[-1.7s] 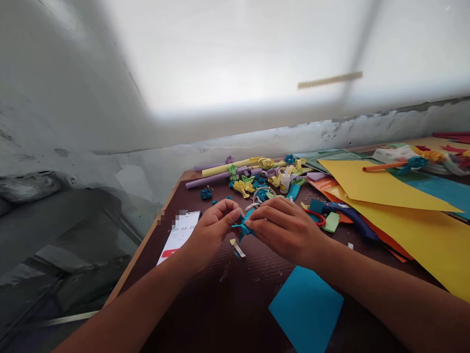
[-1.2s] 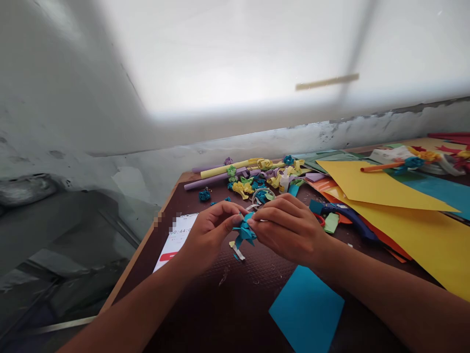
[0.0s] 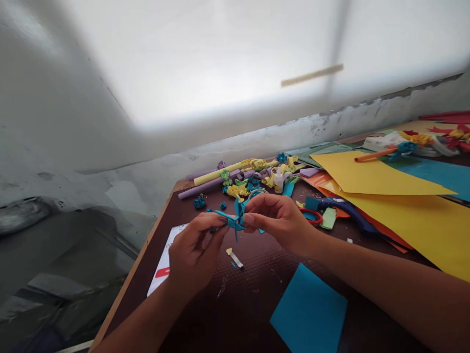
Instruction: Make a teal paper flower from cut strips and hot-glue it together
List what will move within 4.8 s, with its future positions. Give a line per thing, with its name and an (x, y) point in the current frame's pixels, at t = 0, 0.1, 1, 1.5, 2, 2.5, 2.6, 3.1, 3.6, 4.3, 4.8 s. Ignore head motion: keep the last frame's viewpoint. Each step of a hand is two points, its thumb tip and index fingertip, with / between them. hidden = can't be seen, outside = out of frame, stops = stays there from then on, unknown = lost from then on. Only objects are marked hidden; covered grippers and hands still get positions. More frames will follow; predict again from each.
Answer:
teal folded paper flower: (236, 221) (236, 220) (241, 232) (247, 236) (246, 238) (244, 236) (243, 237) (245, 241) (243, 239) (243, 240) (243, 235)
left hand: (223, 227)/(226, 224) (223, 227)/(226, 224) (226, 238)/(237, 242) (231, 242)/(244, 245) (237, 240)/(242, 234) (238, 241)/(240, 240) (239, 242)/(240, 242) (239, 238)/(237, 236) (241, 243)/(239, 243) (241, 244)/(239, 244) (235, 239)/(241, 238)
right hand: (242, 225)/(247, 214) (243, 219)/(246, 215) (244, 240)/(240, 231) (249, 241)/(249, 240) (250, 237)/(249, 233) (249, 238)/(246, 238) (251, 240)/(246, 242) (246, 242)/(247, 237) (250, 243)/(251, 247) (251, 245)/(249, 249) (249, 237)/(247, 240)

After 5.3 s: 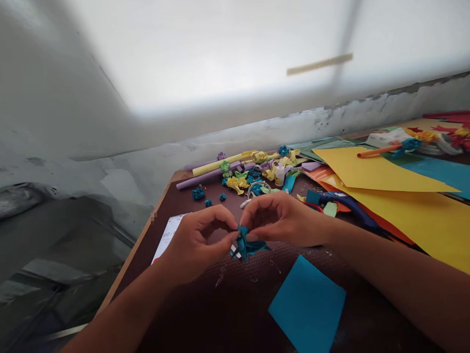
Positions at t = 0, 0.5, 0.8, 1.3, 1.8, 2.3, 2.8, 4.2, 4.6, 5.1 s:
teal folded paper flower: (246, 243) (249, 251) (248, 245) (247, 238) (249, 242) (242, 241) (242, 243) (239, 242) (238, 242) (234, 229)
left hand: (238, 232)/(238, 233) (243, 241)/(241, 240) (239, 232)/(236, 235) (236, 224)/(239, 220) (238, 225)/(238, 234) (237, 221)/(237, 225) (238, 221)/(239, 231) (227, 238)/(237, 238) (225, 238)/(233, 238) (219, 230)/(224, 228)
right hand: (246, 243)/(243, 231) (247, 251)/(249, 235) (247, 242)/(246, 230) (246, 230)/(245, 230) (251, 231)/(243, 232) (254, 228)/(238, 229) (247, 234)/(248, 235) (246, 243)/(251, 246) (248, 244)/(249, 244) (252, 227)/(242, 211)

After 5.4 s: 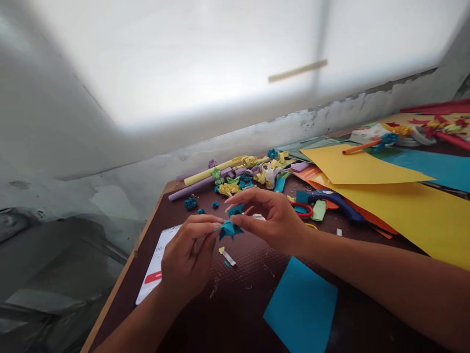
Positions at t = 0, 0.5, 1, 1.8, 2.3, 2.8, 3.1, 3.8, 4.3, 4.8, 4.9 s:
teal folded paper flower: (231, 225) (234, 231) (231, 235) (234, 234) (234, 240) (229, 244) (225, 243) (228, 255) (229, 259) (240, 238) (241, 237)
left hand: (215, 233)/(219, 231) (226, 229)/(232, 224) (221, 231)/(228, 231) (222, 228)/(220, 226) (220, 226)/(226, 227) (226, 222)/(225, 228) (223, 218)/(221, 226) (232, 228)/(233, 231) (235, 231)/(237, 235) (228, 232)/(231, 230) (228, 233)/(231, 231)
right hand: (230, 223)/(227, 205) (228, 233)/(233, 215) (236, 227)/(229, 226) (242, 204)/(234, 208) (233, 229)/(227, 230) (235, 235)/(229, 240) (234, 237)/(226, 240) (228, 247)/(226, 241) (229, 250)/(228, 249) (228, 228)/(236, 226) (227, 225)/(236, 223)

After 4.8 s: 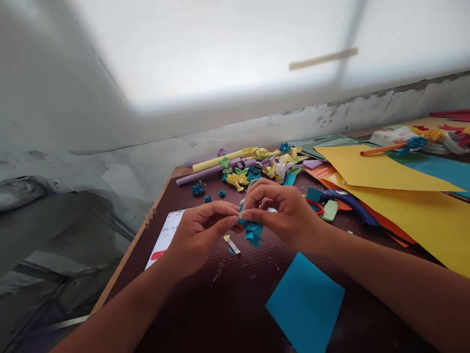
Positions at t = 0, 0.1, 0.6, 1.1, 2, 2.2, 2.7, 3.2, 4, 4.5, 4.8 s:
teal folded paper flower: (250, 227) (252, 226) (251, 227) (244, 223) (232, 210) (232, 207) (235, 212) (234, 212) (241, 239) (244, 249) (243, 251)
left hand: (238, 220)/(241, 218) (238, 220)/(242, 219) (241, 220)/(241, 220) (234, 219)/(234, 219) (228, 235)/(242, 233) (227, 240)/(243, 235) (228, 235)/(246, 225) (225, 231)/(239, 223) (233, 221)/(236, 226) (242, 232)/(242, 241) (245, 232)/(239, 239)
right hand: (240, 216)/(247, 215) (240, 212)/(247, 211) (239, 214)/(245, 212) (239, 218)/(244, 216) (242, 221)/(236, 215) (244, 219)/(238, 213) (247, 218)/(245, 224) (246, 218)/(244, 223) (246, 225)/(241, 220) (246, 258)/(250, 242) (252, 252)/(247, 247)

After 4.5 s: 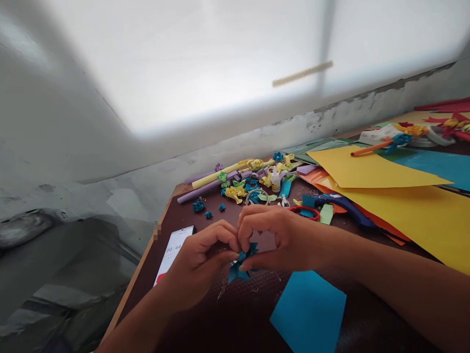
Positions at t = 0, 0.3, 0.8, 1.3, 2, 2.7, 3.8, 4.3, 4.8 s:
teal folded paper flower: (241, 264) (241, 266) (240, 265) (241, 270) (238, 265) (235, 248) (235, 233) (234, 230) (231, 222)
left hand: (239, 248)/(240, 256) (242, 247)/(238, 254) (245, 245)/(245, 250) (249, 251)/(244, 254) (246, 245)/(242, 249) (238, 228)/(236, 232) (228, 226)/(230, 230) (224, 223)/(225, 226) (222, 225)/(219, 214)
right hand: (244, 273)/(246, 257) (250, 266)/(244, 262) (249, 252)/(246, 254) (253, 259)/(248, 259) (246, 253)/(243, 256) (241, 240)/(241, 242) (244, 232)/(251, 240) (246, 229)/(245, 234) (236, 231)/(231, 214)

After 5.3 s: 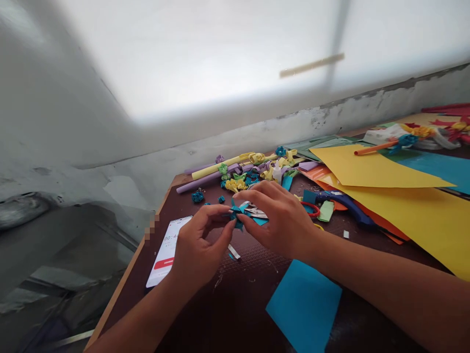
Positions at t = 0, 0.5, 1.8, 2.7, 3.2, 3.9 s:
teal folded paper flower: (238, 213) (240, 224) (237, 220) (232, 208) stops
left hand: (232, 222)/(232, 211) (236, 225)/(238, 222) (246, 229)/(242, 201) (226, 216)/(220, 208) (232, 222)/(227, 220) (229, 217)/(225, 228)
right hand: (242, 214)/(235, 199) (245, 221)/(234, 216) (244, 215)/(235, 214) (249, 214)/(249, 216) (245, 223)/(244, 227) (242, 227)/(237, 231)

